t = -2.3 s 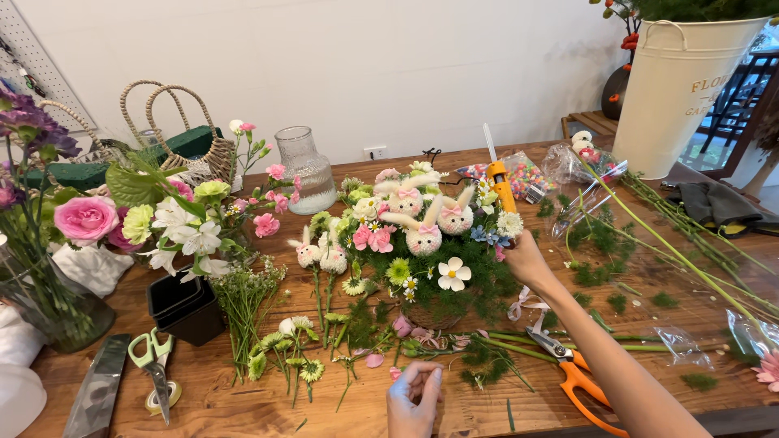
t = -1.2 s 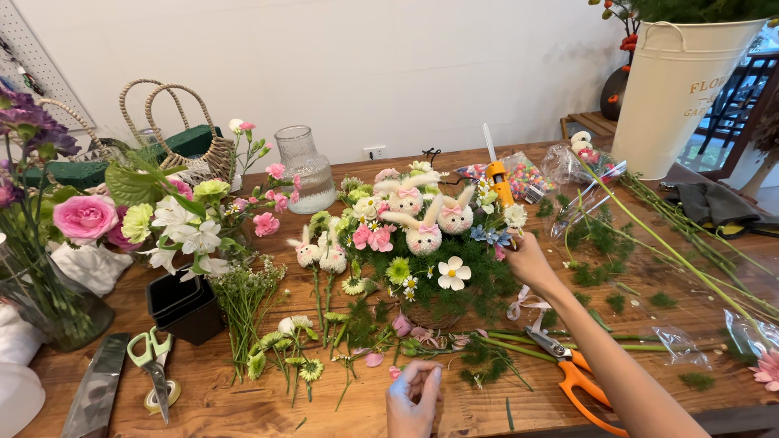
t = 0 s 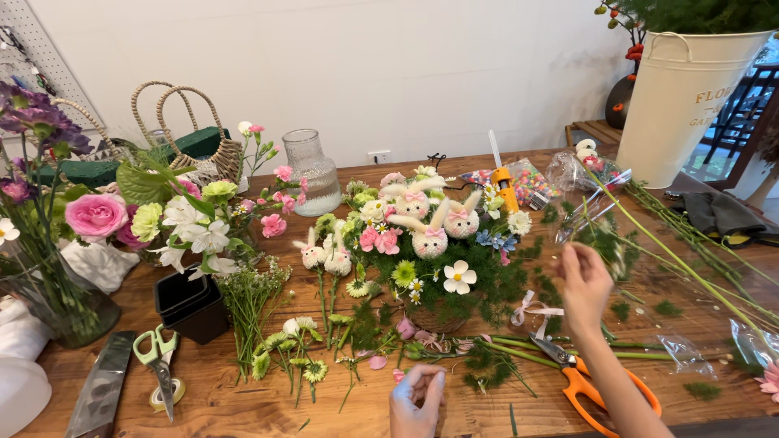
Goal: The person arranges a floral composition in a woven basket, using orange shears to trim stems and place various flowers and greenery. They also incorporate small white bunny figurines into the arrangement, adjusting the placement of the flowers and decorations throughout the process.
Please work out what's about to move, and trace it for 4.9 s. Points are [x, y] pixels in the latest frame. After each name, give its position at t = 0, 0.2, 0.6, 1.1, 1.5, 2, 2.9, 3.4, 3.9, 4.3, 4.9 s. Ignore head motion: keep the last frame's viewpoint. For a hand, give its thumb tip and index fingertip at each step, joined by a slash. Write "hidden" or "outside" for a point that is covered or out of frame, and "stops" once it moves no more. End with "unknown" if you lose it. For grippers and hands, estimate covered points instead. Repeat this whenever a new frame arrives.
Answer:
sprig of small daisies: [615, 252] [600, 276] [483, 273] [475, 276] [481, 277] [482, 276] [494, 265] [487, 270] [478, 269] stops
right hand: [566, 253]/[563, 247] [546, 273]/[544, 268] [486, 273]/[480, 262] [480, 272]/[476, 268] [496, 276]/[475, 268] [504, 281]/[478, 265] [468, 269]/[478, 270] [477, 280]/[481, 260] [509, 283]/[476, 263] [512, 280]/[478, 259] [472, 277]/[477, 257]

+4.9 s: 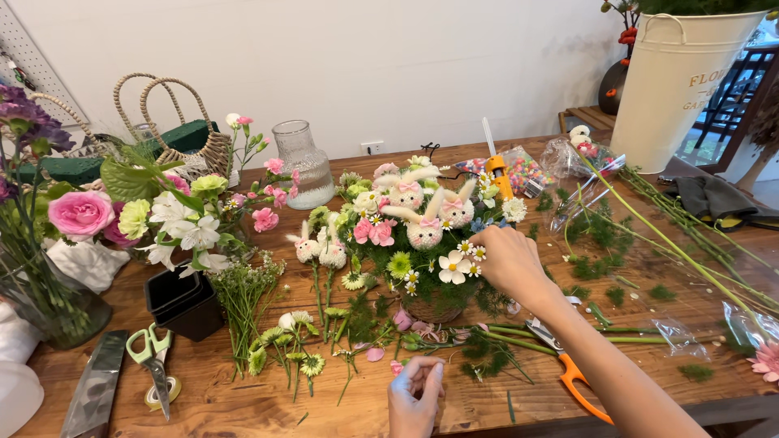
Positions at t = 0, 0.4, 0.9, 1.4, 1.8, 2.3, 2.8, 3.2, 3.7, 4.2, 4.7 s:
sprig of small daisies: [472, 257] [477, 252] [472, 254] [473, 252] [484, 244] [484, 241] [475, 249] [467, 260] [484, 247] stops
right hand: [468, 267]/[473, 246] [486, 260]/[477, 262] [507, 261]/[467, 244] [507, 261]/[466, 246] [513, 257]/[503, 251] [512, 256]/[502, 258] [480, 269]/[475, 257] [476, 269]/[471, 268] [548, 235]/[537, 228] [520, 264]/[510, 260] [507, 263]/[504, 236]

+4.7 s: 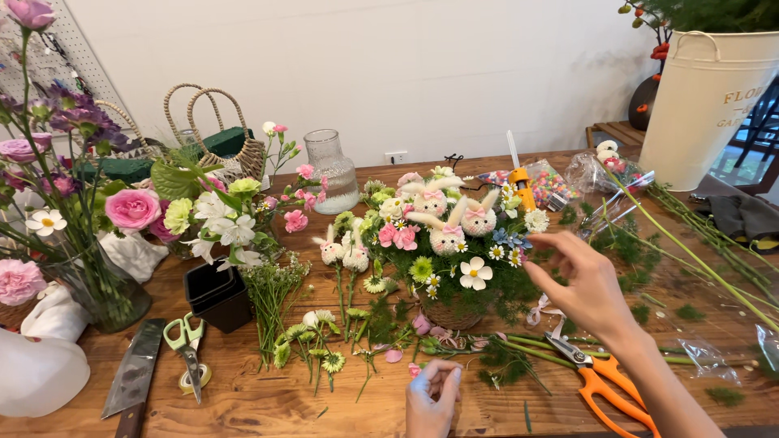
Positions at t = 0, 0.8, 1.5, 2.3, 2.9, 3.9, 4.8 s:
sprig of small daisies: [505, 255] [497, 256] [484, 260] [471, 264] [476, 265] [506, 261] [506, 261]
left hand: [458, 372]/[463, 376] [458, 373]/[463, 377] [458, 376]/[464, 378] [462, 376]/[466, 380] [461, 376]/[466, 379] [458, 375]/[463, 377] [399, 333]/[403, 326]
right hand: [529, 271]/[527, 244] [487, 266]/[488, 256] [487, 273]/[485, 258] [497, 266]/[487, 265] [497, 268]/[490, 265] [518, 266]/[504, 247] [528, 348]/[515, 332]

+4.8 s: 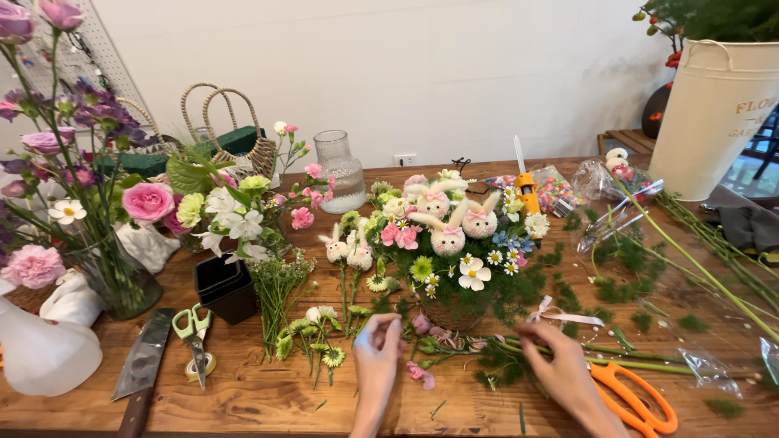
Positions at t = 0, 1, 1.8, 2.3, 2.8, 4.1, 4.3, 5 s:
orange shears: [600, 376] [595, 378] [588, 355] [576, 358] [565, 360] [557, 351] stops
white rosebud stem: [314, 314] [314, 314] [314, 314] [315, 313] [314, 261] [519, 348] [536, 352] [493, 355]
left hand: [399, 329]/[403, 322] [413, 335]/[420, 332] [264, 327]/[270, 322] [312, 323]/[315, 301] [330, 268]/[321, 248] [489, 380]/[492, 368] [512, 391]/[504, 364] [466, 384]/[445, 365]
right hand: [526, 349]/[513, 333] [601, 416]/[603, 368] [606, 386]/[585, 341] [565, 381]/[571, 344] [576, 383]/[561, 343] [523, 374]/[508, 379] [532, 375]/[517, 371] [488, 380]/[478, 369]

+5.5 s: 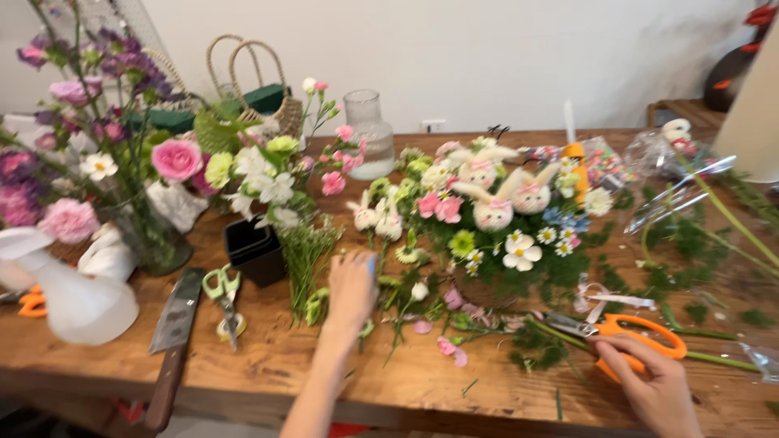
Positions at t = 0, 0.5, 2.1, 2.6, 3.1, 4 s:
cream-white flower stem: [367, 264] [376, 248] hidden hidden hidden hidden
right hand: [602, 355]/[593, 349] [556, 352]/[542, 343] [559, 174]/[492, 210] [566, 173]/[499, 205] [557, 174]/[501, 214] [564, 249]/[554, 243]

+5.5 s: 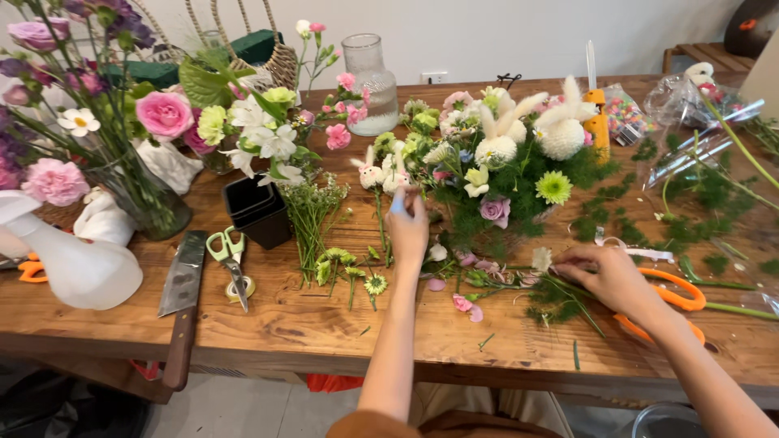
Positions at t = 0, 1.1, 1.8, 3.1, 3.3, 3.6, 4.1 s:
woven basket flower arrangement with bunnies: [509, 173] [509, 173] [509, 173] [514, 180] [521, 174] [565, 189] [560, 191]
cream-white flower stem: [542, 259] [502, 264] [571, 238] [549, 168] [549, 168] hidden hidden
left hand: [417, 199]/[425, 193] [490, 277]/[489, 252] [539, 277]/[530, 241] [450, 221]/[443, 194] [452, 232]/[449, 210] [515, 274]/[511, 258] [488, 252]/[492, 241]
right hand: [559, 273]/[555, 270] [496, 295]/[489, 277] [542, 289]/[523, 284] [541, 219]/[541, 212] [555, 215]/[553, 205] [622, 178]/[612, 177] [619, 222]/[606, 191]

